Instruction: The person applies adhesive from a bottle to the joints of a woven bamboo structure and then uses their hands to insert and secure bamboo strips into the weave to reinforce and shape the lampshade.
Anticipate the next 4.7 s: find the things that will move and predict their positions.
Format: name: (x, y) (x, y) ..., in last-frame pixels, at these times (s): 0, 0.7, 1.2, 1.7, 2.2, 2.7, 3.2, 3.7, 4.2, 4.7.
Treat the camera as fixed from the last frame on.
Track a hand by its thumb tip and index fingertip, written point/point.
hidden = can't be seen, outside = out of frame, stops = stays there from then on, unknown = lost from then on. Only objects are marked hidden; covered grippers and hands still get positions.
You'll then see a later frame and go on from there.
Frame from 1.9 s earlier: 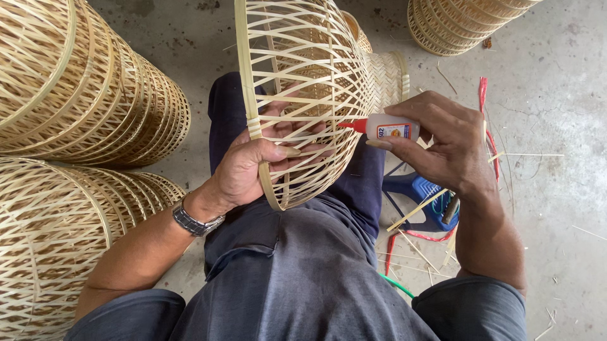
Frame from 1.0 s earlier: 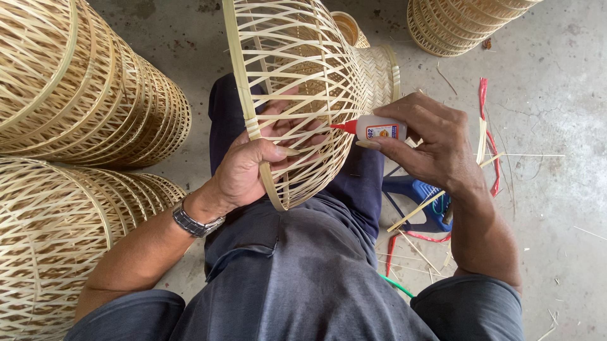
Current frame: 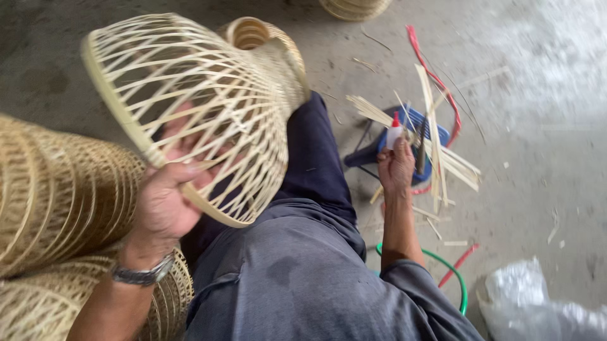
woven bamboo lampshade: (204, 109) (210, 109) (210, 112) (224, 79) (188, 27) outside outside outside outside outside
small glue bottle with red nozzle: (395, 134) (408, 149) (406, 152) (401, 165) stops
left hand: (200, 168)/(199, 101) (174, 149)/(165, 126) (161, 134)/(162, 115) (185, 79)/(195, 59) (74, 19)/outside outside outside outside (79, 37)/(48, 27) (86, 52)/(43, 45)
right hand: (404, 138)/(397, 135) (390, 150)/(398, 151) (391, 151)/(402, 153) (380, 168)/(393, 170) (338, 88)/(343, 80) (249, 27)/outside outside outside outside/(246, 37) (242, 13)/(252, 47)

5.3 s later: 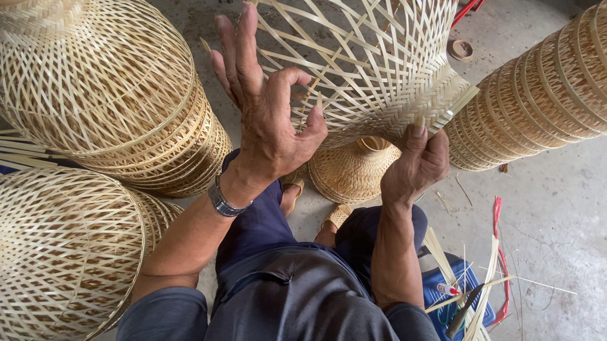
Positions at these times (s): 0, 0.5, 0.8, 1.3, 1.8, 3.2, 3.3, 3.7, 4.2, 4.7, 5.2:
left hand: (320, 99)/(303, 85) (313, 96)/(299, 87) (309, 96)/(297, 86) (304, 97)/(297, 88) (302, 96)/(294, 90) (304, 102)/(238, 46) stops

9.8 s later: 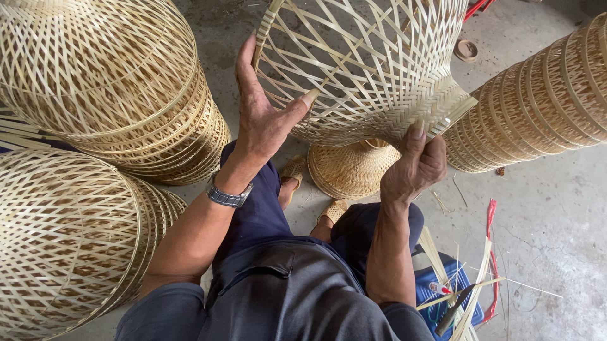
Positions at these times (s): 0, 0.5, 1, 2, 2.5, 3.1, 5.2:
woven bamboo lampshade: (365, 62) (363, 65) (363, 68) (400, 78) (400, 86) (394, 87) (404, 108)
left hand: (312, 99)/(255, 42) (312, 101)/(258, 48) (315, 102)/(268, 57) (217, 4)/outside (301, 26)/(306, 18) (302, 94)/(312, 77) (378, 157)/(376, 128)
right hand: (422, 127)/(408, 142) (424, 125)/(409, 143) (426, 113)/(414, 133) (475, 60)/(473, 85) (486, 59)/(480, 76) (506, 57)/(491, 69) unknown

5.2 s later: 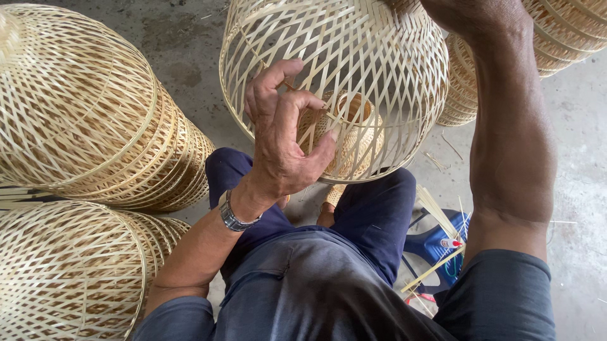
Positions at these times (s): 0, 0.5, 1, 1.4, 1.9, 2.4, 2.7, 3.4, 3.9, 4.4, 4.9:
woven bamboo lampshade: (341, 76) (337, 74) (349, 71) (352, 55) (352, 58) (349, 57) (349, 57) (350, 58) (349, 57) (356, 52) (349, 52)
left hand: (334, 130)/(319, 102) (333, 127)/(316, 100) (290, 120)/(265, 98) (296, 92)/(250, 57) (293, 89)/(256, 59) (287, 85)/(246, 49) (286, 86)/(247, 48) (297, 95)/(254, 52) (296, 96)/(255, 54) (315, 103)/(260, 48) (306, 102)/(255, 49)

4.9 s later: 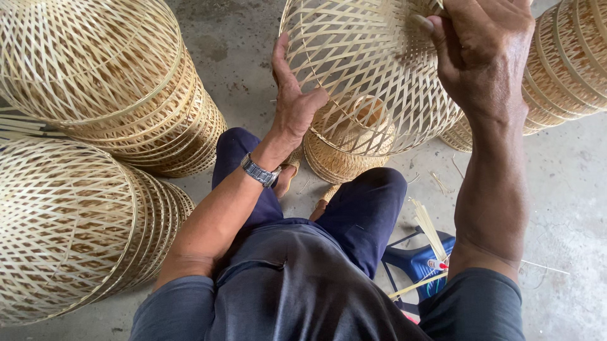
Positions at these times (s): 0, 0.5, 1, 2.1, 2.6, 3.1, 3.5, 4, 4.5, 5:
woven bamboo lampshade: (375, 55) (370, 55) (354, 42) (363, 34) (363, 30) (367, 25) (375, 22) (375, 23) (365, 27) (375, 28)
left hand: (323, 95)/(285, 34) (279, 60)/(280, 43) (281, 69)/(288, 68) (321, 69)/(275, 41) (321, 70)/(267, 35) (306, 48)/(262, 12) (271, 22)/(274, 14) (276, 46)/(290, 53) (277, 56)/(287, 58) (305, 30)/outside
right hand: (438, 37)/(447, 29) (465, 2)/(463, 20) outside outside/(426, 1) (428, 7)/(429, 13) (429, 47)/(434, 60) (417, 62)/(426, 62) (436, 35)/(437, 48) (436, 16)/(444, 41) (419, 55)/(437, 51)

